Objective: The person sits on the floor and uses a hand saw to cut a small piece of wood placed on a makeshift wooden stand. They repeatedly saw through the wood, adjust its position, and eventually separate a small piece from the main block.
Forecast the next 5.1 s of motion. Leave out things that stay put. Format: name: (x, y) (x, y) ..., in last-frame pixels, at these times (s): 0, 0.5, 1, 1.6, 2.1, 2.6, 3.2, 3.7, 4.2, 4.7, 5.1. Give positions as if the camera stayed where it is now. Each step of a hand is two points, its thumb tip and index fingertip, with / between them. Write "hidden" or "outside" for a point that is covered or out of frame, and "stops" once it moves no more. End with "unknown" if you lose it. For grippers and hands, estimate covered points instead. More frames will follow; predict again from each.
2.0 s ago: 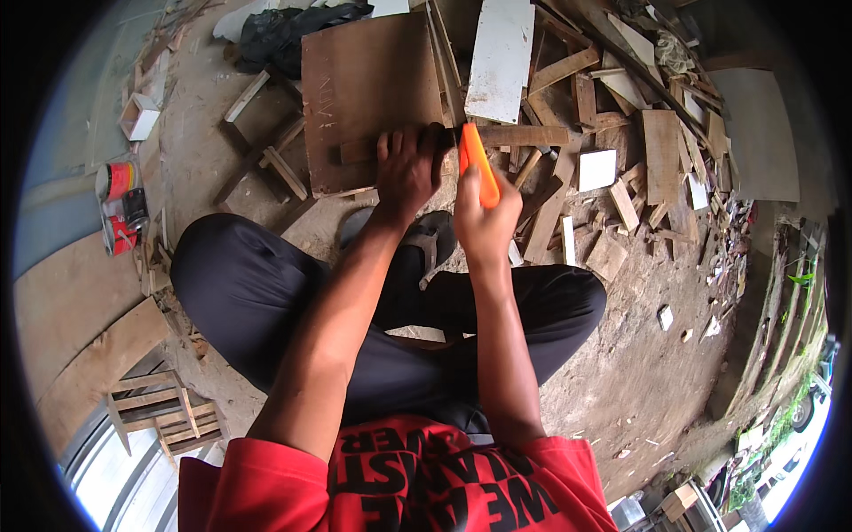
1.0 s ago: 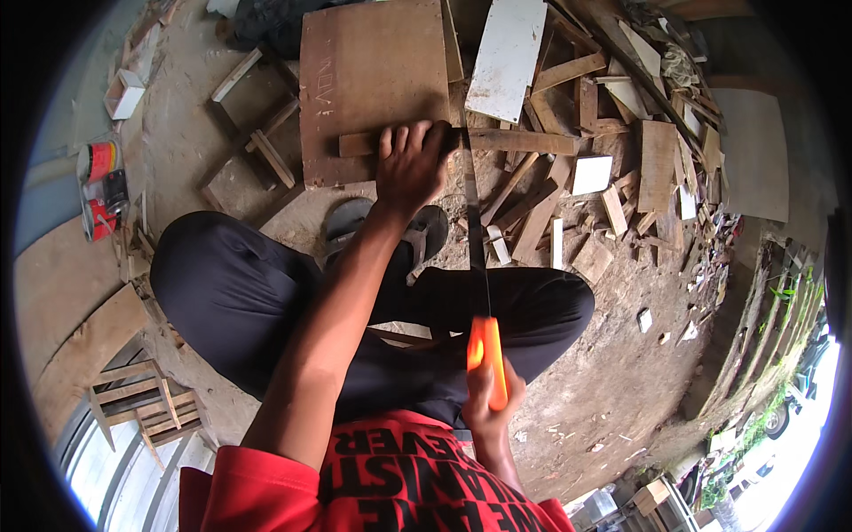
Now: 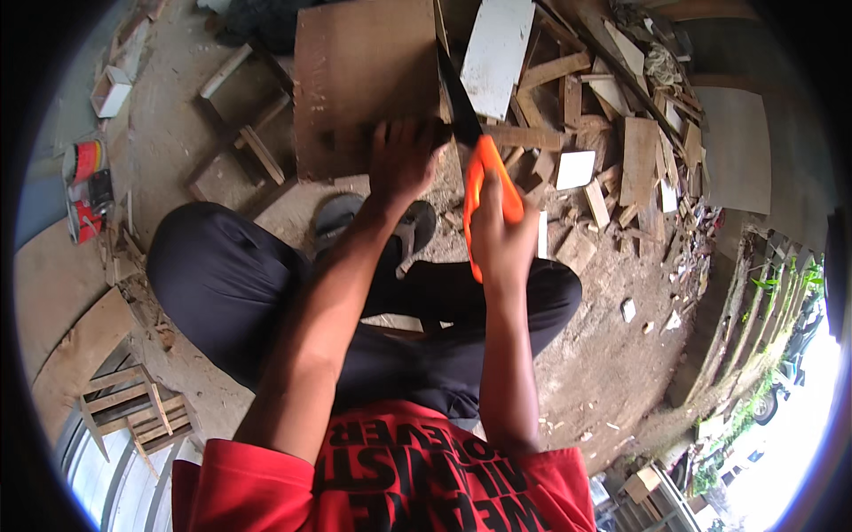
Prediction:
hand saw with orange handle: (474, 140) (476, 125) (478, 161) (497, 270) (466, 120) (473, 142) (496, 291) (475, 135) (502, 288) (474, 130) (496, 293)
right hand: (488, 180)/(477, 192) (468, 193)/(471, 198) (491, 233)/(492, 215) (496, 358)/(493, 362) (458, 176)/(459, 184) (459, 198)/(454, 216) (491, 389)/(488, 388) (462, 193)/(458, 203) (497, 382)/(494, 383) (456, 187)/(457, 204) (487, 389)/(485, 395)

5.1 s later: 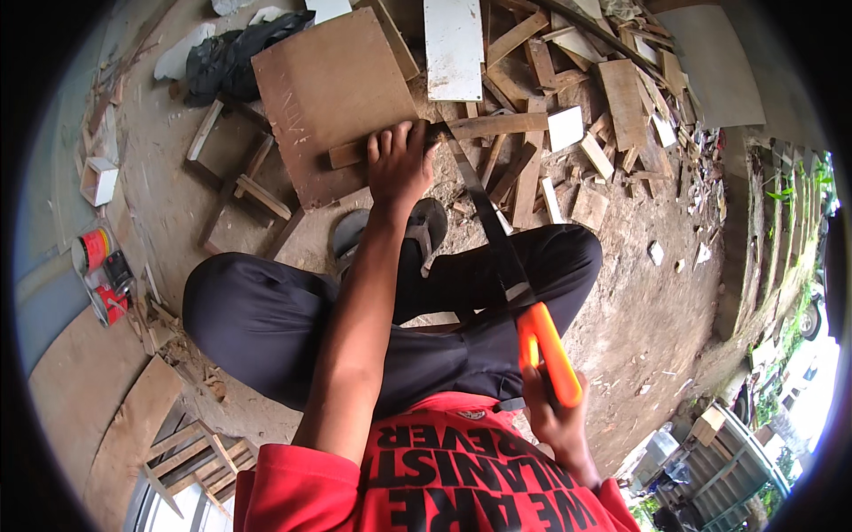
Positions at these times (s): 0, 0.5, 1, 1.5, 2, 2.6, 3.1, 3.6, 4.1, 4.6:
hand saw with orange handle: (513, 273) (459, 121) (511, 278) (453, 118) (509, 259) (452, 110) (464, 128) (500, 134) (684, 211) (659, 210)
dark wooden strip: (439, 133) (439, 129) (434, 126) (437, 127) (436, 133) (438, 132) (448, 139) (465, 141) (537, 162) (540, 254)
left hand: (434, 145)/(419, 121) (433, 139)/(425, 120) (428, 140)/(414, 114) (433, 138)/(420, 117) (433, 145)/(420, 122) (434, 142)/(428, 125) (441, 147)/(434, 126) (461, 139)/(443, 139) (523, 161)/(502, 174) (509, 310)/(499, 282)
right hand: (524, 366)/(524, 372) (461, 181)/(459, 182) (521, 363)/(522, 367) (461, 180)/(462, 193) (527, 349)/(526, 358) (452, 170)/(452, 188) (454, 187)/(455, 191) (475, 192)/(484, 195) (638, 228)/(631, 208) (680, 186)/(647, 174)

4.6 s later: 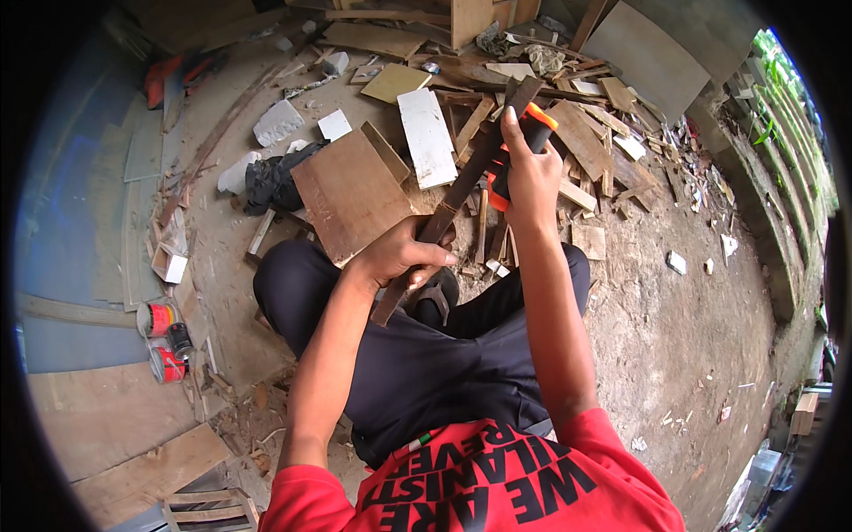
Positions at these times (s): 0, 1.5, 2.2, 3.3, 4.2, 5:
hand saw with orange handle: (522, 144) (493, 168) (483, 176) (449, 208) (468, 147) (438, 182)
dark wooden strip: (450, 206) (445, 233) (409, 245) (423, 249) (401, 227) (377, 301)
short wooden offcut: hidden (483, 181) (473, 201) (441, 224) hidden hidden
left hand: (451, 259)/(442, 245) (456, 228)/(444, 231) (367, 196)/(403, 202) (400, 186)/(424, 193) (363, 205)/(372, 208) (349, 275)/(363, 276)
right hand: (509, 115)/(503, 131) (495, 148)/(483, 157) (481, 155)/(471, 170) (439, 196)/(445, 202) (467, 207)/(473, 190) (473, 237)/(484, 235)

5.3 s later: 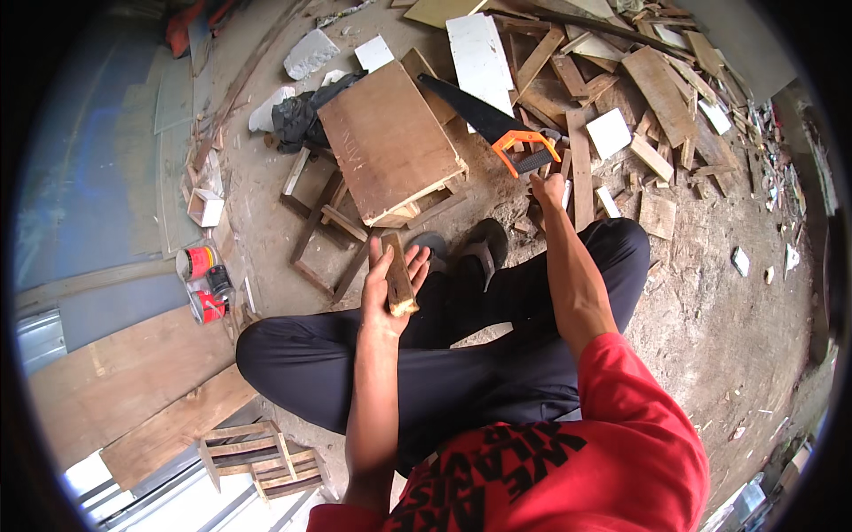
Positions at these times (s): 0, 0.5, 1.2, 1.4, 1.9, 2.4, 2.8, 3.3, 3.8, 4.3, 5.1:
dark wooden strip: (397, 274) (391, 208) (438, 162) (421, 157) (426, 132) (421, 130) (424, 133) (434, 137) (441, 133) (440, 133) (469, 210)
claw hammer with wooden handle: (539, 197) (595, 135) (457, 99) (411, 102) (409, 77) (449, 14) (472, 120) (465, 145) (481, 132) (552, 114) (569, 198)
left hand: (389, 250)/(378, 235) (365, 197)/(406, 180) (411, 141)/(443, 143) (403, 144)/(434, 146) (429, 130)/(422, 114) (429, 133)/(422, 125) (436, 140)/(426, 128) (439, 141)/(428, 126) (446, 140)/(436, 124) (446, 144)/(438, 127) (487, 212)/(477, 199)
right hand: (529, 176)/(543, 183) (585, 132)/(576, 139) (428, 165)/(464, 132) (401, 159)/(433, 125) (427, 124)/(440, 106) (510, 111)/(498, 132) (504, 178)/(522, 202) (490, 199)/(515, 217) (506, 183)/(521, 215) (548, 189)/(536, 219) (549, 214)/(548, 237)

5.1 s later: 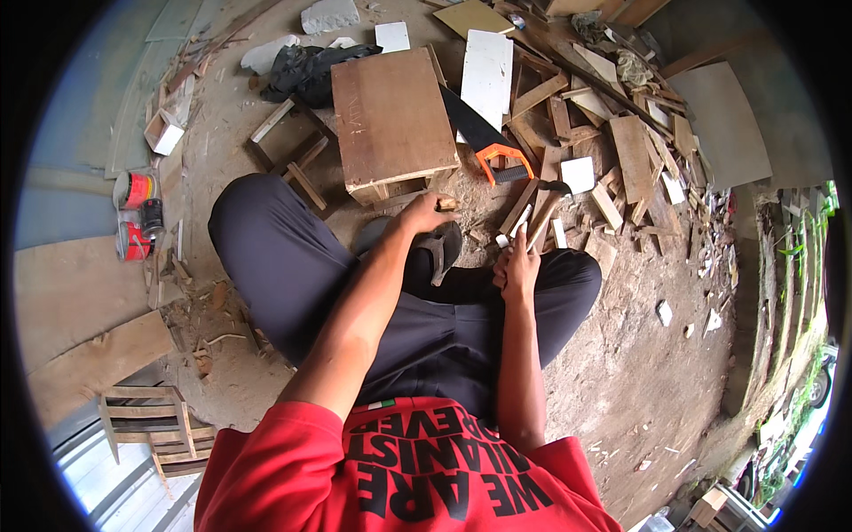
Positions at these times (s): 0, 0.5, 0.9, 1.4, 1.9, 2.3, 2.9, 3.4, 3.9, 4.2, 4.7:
dark wooden strip: (442, 206) (438, 174) (430, 193) (437, 196) (437, 193) (437, 196) (445, 212) (466, 220) (487, 221) (505, 199) (521, 169)
claw hammer with wooden handle: (541, 219) (516, 213) (506, 205) (486, 212) (461, 212) (486, 210) (511, 203) (577, 171) (606, 168) (604, 172) (621, 183)
left hand: (459, 213)/(452, 198) (451, 188)/(437, 173) (448, 202)/(447, 188) (449, 207)/(446, 192) (448, 199)/(444, 189) (448, 201)/(446, 188) (453, 189)/(450, 188) (507, 175)/(508, 189) (535, 196)/(545, 197) (545, 200)/(544, 174) (541, 177)/(539, 158)
right hand: (522, 227)/(515, 247) (504, 230)/(502, 253) (498, 230)/(488, 251) (476, 248)/(474, 257) (465, 241)/(471, 254) (475, 239)/(473, 258) (505, 236)/(492, 256) (531, 192)/(535, 194) (561, 182)/(554, 198) (566, 184)/(553, 198) (586, 181)/(569, 195)

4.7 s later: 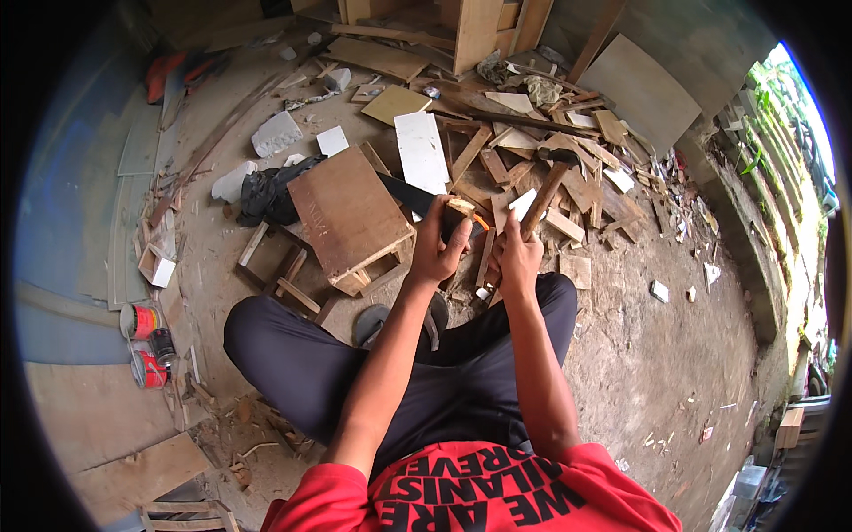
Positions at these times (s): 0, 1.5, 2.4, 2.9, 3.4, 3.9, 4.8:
dark wooden strip: (454, 223) (400, 231) (444, 265) (408, 277) stops
claw hammer with wooden handle: (543, 197) (488, 224) (470, 225) (458, 267) (429, 281) (428, 270) (431, 280)
left hand: (471, 223)/(466, 209) (360, 207)/(379, 205) (439, 273)/(443, 241) (421, 277)/(411, 269) (425, 279)/(417, 272) (419, 276)/(411, 268) (421, 271)/(412, 264)
right hand: (513, 210)/(505, 227) (443, 274)/(457, 254) (456, 263)/(464, 252) (460, 290)/(468, 299) (437, 300)/(449, 313) (435, 297)/(444, 310) (437, 297)/(449, 317)

